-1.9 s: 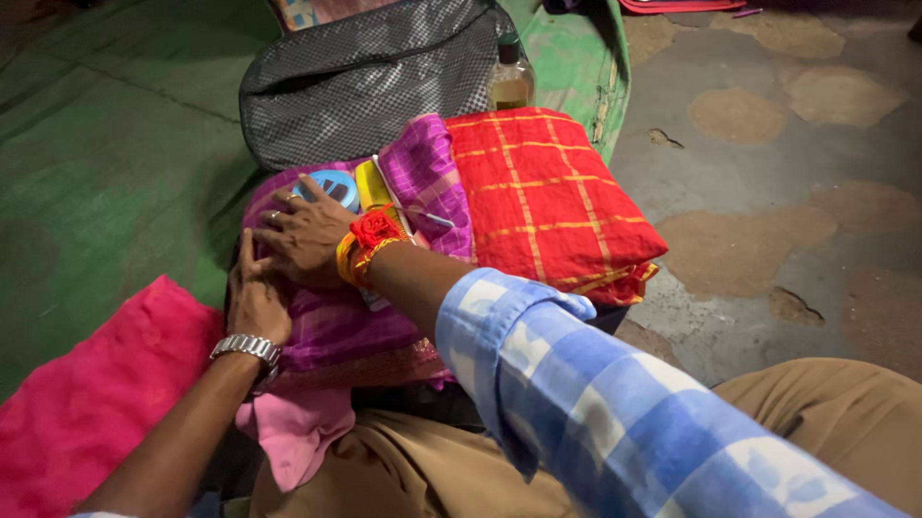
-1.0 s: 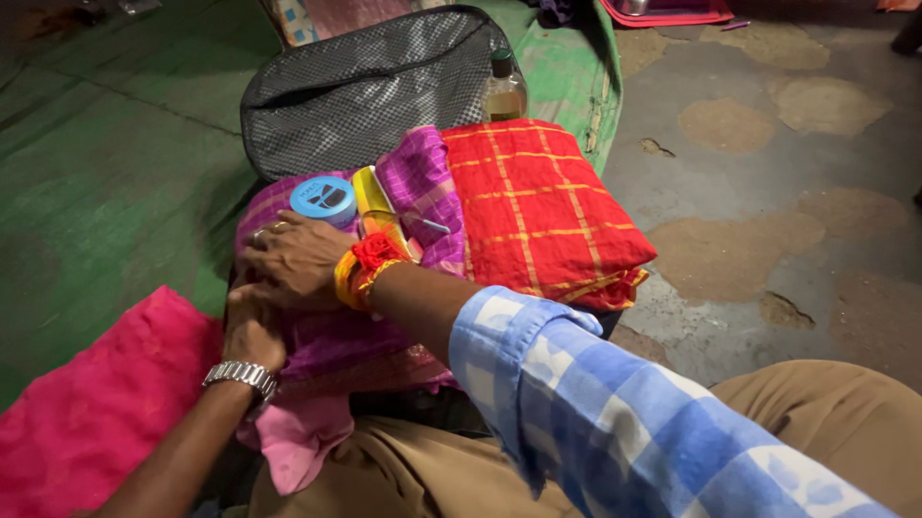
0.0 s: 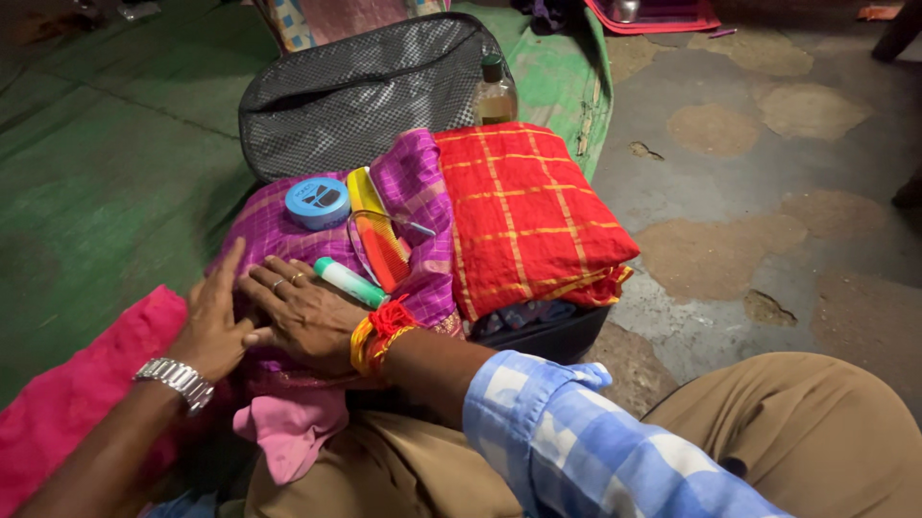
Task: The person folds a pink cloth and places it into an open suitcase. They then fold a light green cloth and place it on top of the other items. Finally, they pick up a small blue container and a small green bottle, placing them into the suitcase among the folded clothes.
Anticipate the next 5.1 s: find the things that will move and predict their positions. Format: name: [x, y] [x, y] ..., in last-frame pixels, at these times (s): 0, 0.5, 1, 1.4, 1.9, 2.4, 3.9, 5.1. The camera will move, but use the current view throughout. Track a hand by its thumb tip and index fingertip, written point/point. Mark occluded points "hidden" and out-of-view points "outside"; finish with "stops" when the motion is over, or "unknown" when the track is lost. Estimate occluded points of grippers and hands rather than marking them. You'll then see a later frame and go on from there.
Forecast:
small light pink cloth: [292, 429] [292, 429] [292, 429] [292, 429] [292, 429] [292, 429] [300, 414] [278, 211]
left hand: [248, 322]/[239, 242] [286, 355]/[275, 256] [306, 372]/[245, 265] [304, 372]/[250, 253] [287, 375]/[245, 256] [290, 381]/[243, 257] [318, 436]/[284, 379] [244, 189]/[257, 190]
right hand: [246, 341]/[247, 276] [245, 316]/[246, 293] [260, 229]/[243, 227] [258, 276]/[238, 244] [315, 390]/[271, 363] [353, 398]/[306, 385] [349, 365]/[320, 367] [303, 229]/[296, 222]

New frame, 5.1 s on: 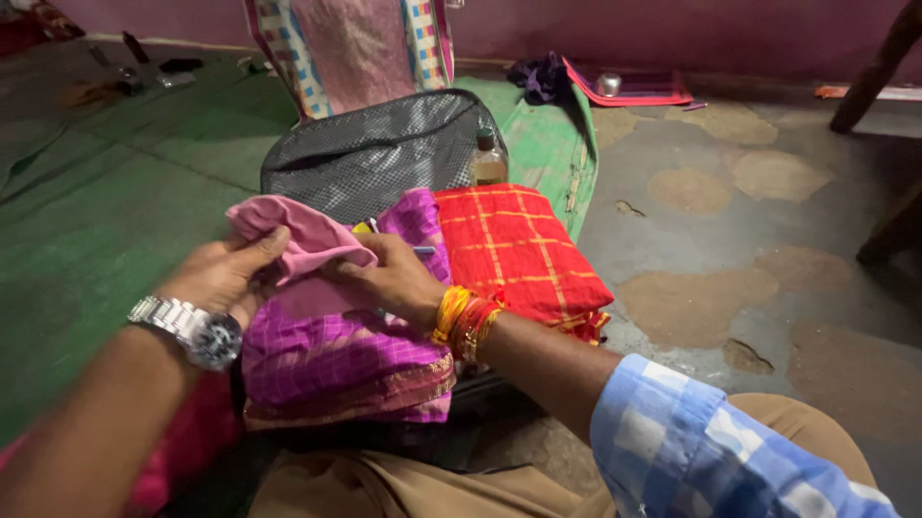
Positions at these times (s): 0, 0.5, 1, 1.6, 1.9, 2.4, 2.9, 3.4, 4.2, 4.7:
small light pink cloth: [305, 252] [310, 295] [324, 301] [337, 313] [344, 291] [354, 273] [368, 261] [418, 187] [452, 219] [466, 223]
left hand: [281, 232]/[290, 234] [275, 250]/[285, 254] [317, 263]/[308, 256] [317, 231]/[308, 245] [340, 256]/[332, 253] [335, 237]/[329, 239] [366, 245]/[353, 237] [371, 234]/[371, 213] [408, 255]/[407, 247] [403, 253]/[411, 250]
right hand: [330, 267]/[322, 261] [340, 270]/[335, 283] [350, 270]/[349, 283] [342, 276]/[345, 284] [357, 259]/[356, 248] [384, 229]/[384, 228] [393, 221]/[395, 218] [445, 155]/[443, 156] [466, 192]/[474, 185] [474, 204]/[485, 185]

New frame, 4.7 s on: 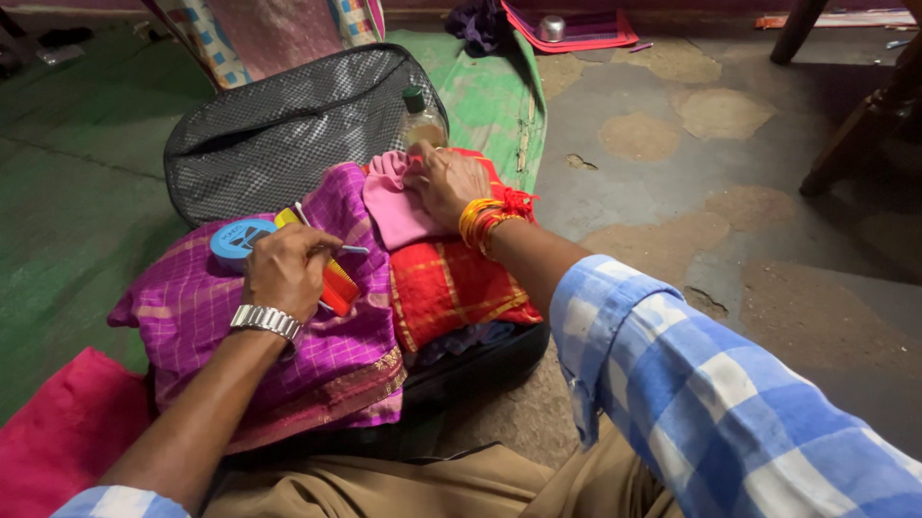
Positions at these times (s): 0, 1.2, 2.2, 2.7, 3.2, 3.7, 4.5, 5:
small light pink cloth: [399, 204] [412, 185] [414, 216] [417, 195] [419, 200] [431, 173] [441, 205] [498, 192]
left hand: [327, 247]/[336, 243] [378, 244]/[373, 237] [380, 248]/[370, 235] [385, 249]/[379, 231] [384, 239]/[376, 224] [400, 207]/[402, 178] [394, 220]/[395, 189] [428, 196]/[437, 170]
right hand: [407, 181]/[416, 157] [377, 232]/[366, 194] [367, 205]/[360, 160] [392, 216]/[380, 174] [403, 223]/[402, 179] [404, 233]/[406, 183] [404, 249]/[416, 197] [396, 278]/[394, 225]

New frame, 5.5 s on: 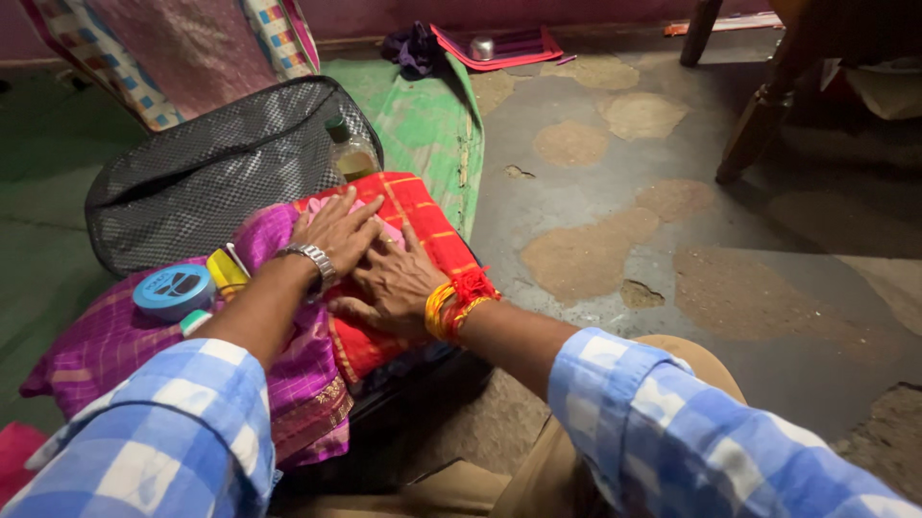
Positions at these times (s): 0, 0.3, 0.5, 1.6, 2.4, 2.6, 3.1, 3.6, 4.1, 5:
small light pink cloth: [377, 230] [352, 221] [355, 228] [346, 248] [357, 226] stops
left hand: [378, 225]/[377, 196] [347, 218]/[347, 184] [346, 237]/[344, 198] [331, 223]/[323, 189] [303, 217]/[295, 190] [303, 229]/[297, 201] [269, 215]/[246, 194] [274, 235]/[255, 216] [255, 261]/[240, 232] [176, 302]/[165, 275]
right hand: [336, 312]/[333, 260] [346, 300]/[348, 231] [350, 297]/[354, 236] [344, 225]/[335, 184] [311, 229]/[301, 193] [312, 239]/[305, 205] [287, 246]/[273, 208] [287, 258]/[274, 213] [269, 282]/[258, 235] [201, 311]/[173, 261]

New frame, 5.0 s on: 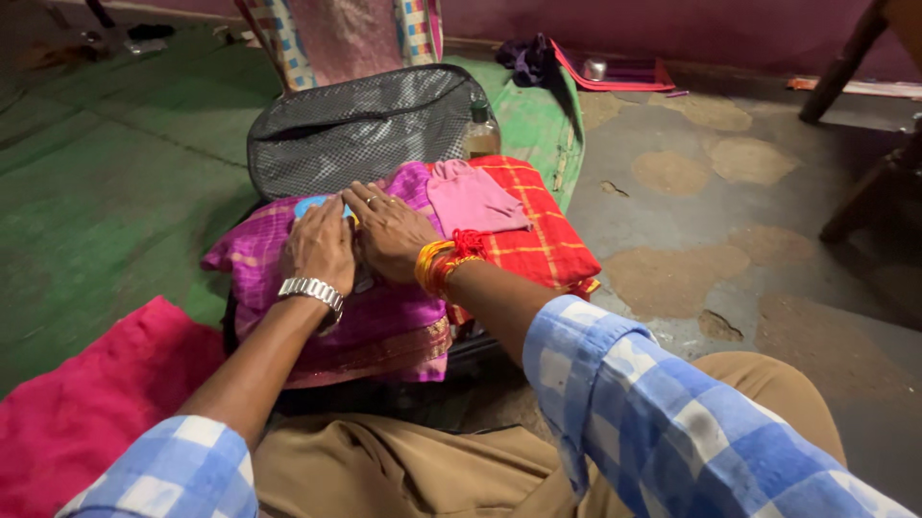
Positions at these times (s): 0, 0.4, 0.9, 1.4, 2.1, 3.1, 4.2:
left hand: [345, 221]/[340, 200] [298, 234]/[287, 208] [257, 253]/[247, 229] [203, 273]/[192, 246] [113, 315]/[106, 281] [53, 416]/[27, 374] [98, 504]/[65, 454]
right hand: [363, 232]/[350, 189] [320, 242]/[302, 201] [283, 266]/[259, 221] [235, 285]/[208, 239] [142, 317]/[123, 269] [58, 423]/[45, 362] [97, 517]/[74, 447]

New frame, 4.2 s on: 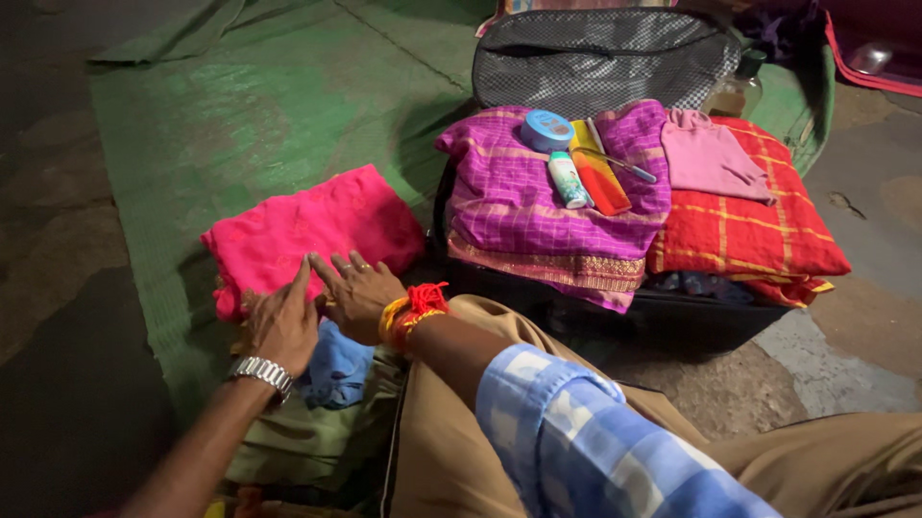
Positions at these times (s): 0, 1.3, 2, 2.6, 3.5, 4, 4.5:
light green cloth: [317, 436] [317, 436] [314, 421] [293, 426] [227, 372] [272, 272] [359, 200]
small light blue cloth: [337, 367] [336, 339] [329, 359] [325, 359] [323, 357] [378, 344] [378, 344]
left hand: [312, 301]/[303, 256] [322, 368]/[340, 328] [284, 395]/[250, 378] [295, 402]/[264, 378] [227, 320]/[217, 309] [229, 218]/[234, 220] [255, 192]/[278, 189]
right hand: [321, 308]/[315, 252] [351, 349]/[353, 324] [357, 348]/[362, 336] [355, 340]/[358, 338] [302, 327]/[323, 306] [312, 265]/[347, 251] [360, 210]/[349, 225]

